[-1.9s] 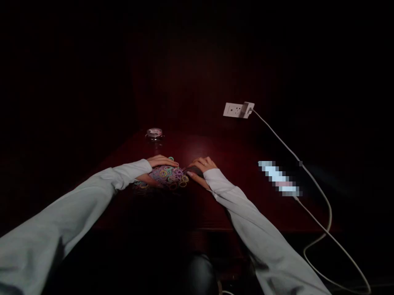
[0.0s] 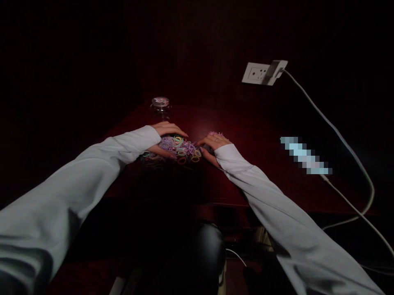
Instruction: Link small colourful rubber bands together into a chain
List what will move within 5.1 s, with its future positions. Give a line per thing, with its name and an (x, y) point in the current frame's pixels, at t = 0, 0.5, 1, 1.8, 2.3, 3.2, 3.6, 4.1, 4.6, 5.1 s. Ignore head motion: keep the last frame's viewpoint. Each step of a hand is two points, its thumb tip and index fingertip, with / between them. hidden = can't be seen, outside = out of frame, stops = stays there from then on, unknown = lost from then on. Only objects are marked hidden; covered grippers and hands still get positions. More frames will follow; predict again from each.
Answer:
left hand: (175, 158)/(187, 137) (185, 154)/(190, 143) (184, 136)/(187, 132) (183, 131)/(182, 129) (184, 128)/(182, 127) (174, 139)/(180, 138) (172, 156)/(182, 141) (181, 142)/(181, 140) (178, 134)/(180, 135) (178, 158)/(184, 142)
right hand: (199, 148)/(194, 146) (198, 149)/(194, 146) (198, 149)/(194, 146) (197, 149)/(195, 148) (197, 149)/(195, 148) (196, 147)/(193, 147) (197, 146)/(196, 144) (193, 153)/(191, 150) stops

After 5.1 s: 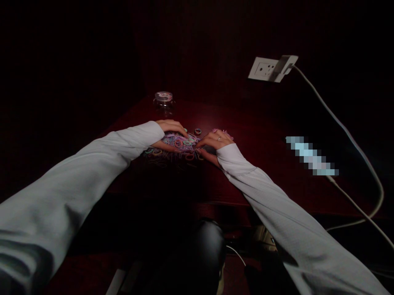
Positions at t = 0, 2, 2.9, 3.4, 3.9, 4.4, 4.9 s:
left hand: (181, 155)/(188, 139) (223, 178)/(235, 154) (159, 146)/(166, 133) (179, 140)/(185, 121) (175, 148)/(183, 129) (184, 138)/(186, 134) (179, 128)/(181, 132)
right hand: (196, 148)/(194, 147) (206, 131)/(195, 134) (187, 124)/(187, 119) (188, 124)/(182, 120) (190, 141)/(185, 135) (195, 136)/(191, 138) (180, 142)/(179, 140)

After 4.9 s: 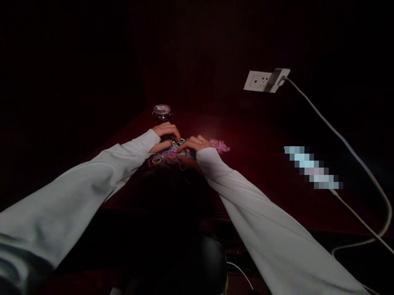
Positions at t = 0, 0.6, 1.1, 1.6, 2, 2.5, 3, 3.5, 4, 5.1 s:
left hand: (174, 141)/(177, 144) (179, 146)/(180, 146) (181, 160)/(182, 149) (183, 148)/(182, 149) (184, 144)/(183, 146) (184, 145)/(180, 145) (183, 142)/(180, 145) stops
right hand: (176, 154)/(175, 152) (183, 157)/(180, 151) (184, 151)/(184, 147) (183, 147)/(183, 143) (182, 144)/(183, 145) (183, 141)/(184, 145) (180, 141)/(184, 147) (184, 139)/(183, 147) (185, 143)/(185, 150) (188, 142)/(190, 148)

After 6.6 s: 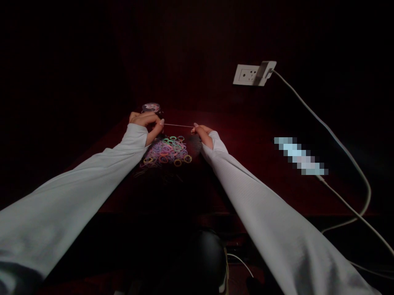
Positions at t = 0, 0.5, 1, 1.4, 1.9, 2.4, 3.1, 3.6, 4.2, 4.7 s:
small pink rubber band: (179, 125) (180, 133) (178, 136) (179, 137) (179, 136) (179, 136) (179, 137) (180, 138) stops
left hand: (162, 121)/(158, 129) (174, 132)/(169, 140) (174, 132)/(170, 140) (175, 135)/(173, 142) (176, 136)/(173, 142) (176, 136)/(173, 143) (175, 136)/(173, 142) (173, 136)/(174, 138) (173, 141)/(176, 139) (173, 142)/(175, 140)
right hand: (190, 119)/(187, 134) (180, 129)/(180, 142) (178, 137)/(178, 139) (177, 138)/(179, 141) (177, 140)/(179, 137) (177, 140)/(178, 138) (179, 141)/(181, 142) stops

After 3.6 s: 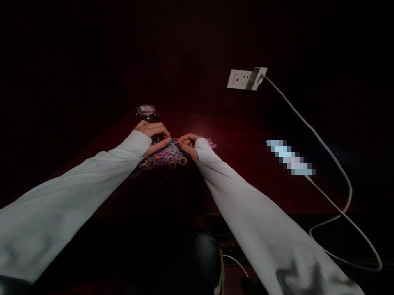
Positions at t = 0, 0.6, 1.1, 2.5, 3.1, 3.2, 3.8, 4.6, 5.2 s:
small pink rubber band: (175, 140) (176, 141) (175, 143) (181, 144) (194, 138) (202, 136) (210, 139) (209, 140) hidden
left hand: (168, 138)/(169, 140) (168, 143)/(171, 141) (169, 144)/(170, 142) (164, 138)/(163, 140) (170, 146)/(170, 146) (169, 145)/(169, 144) (168, 143)/(164, 143) (167, 140)/(165, 143) (170, 154)/(169, 144)
right hand: (174, 142)/(177, 143) (171, 143)/(177, 144) (172, 144)/(177, 145) (177, 145)/(183, 144) (191, 139)/(194, 140) (200, 138)/(201, 138) (210, 140)/(207, 139) (209, 139)/(208, 140) (196, 136)/(199, 139)

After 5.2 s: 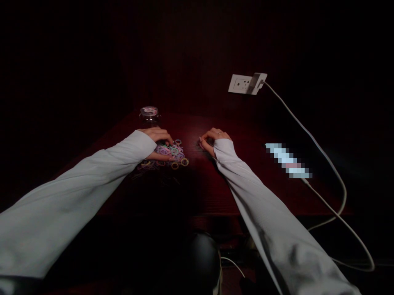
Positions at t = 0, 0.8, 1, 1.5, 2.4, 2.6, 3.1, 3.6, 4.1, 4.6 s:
small pinkish-purple rubber band: hidden hidden hidden hidden hidden hidden (184, 147) (180, 142) stops
left hand: (172, 156)/(171, 145) (172, 152)/(172, 149) (171, 151)/(171, 149) (171, 140)/(170, 138) (170, 140)/(170, 139) (169, 144)/(168, 144) (170, 147)/(164, 146) (175, 147)/(175, 141) (174, 141)/(174, 143) (175, 142)/(175, 145)
right hand: (198, 138)/(200, 141) (189, 144)/(192, 148) (189, 145)/(192, 149) (190, 147)/(191, 151) (183, 151)/(182, 150) (183, 151)/(181, 149) (185, 147)/(183, 147) (182, 144)/(182, 143) (184, 142)/(180, 139) (179, 142)/(180, 146)

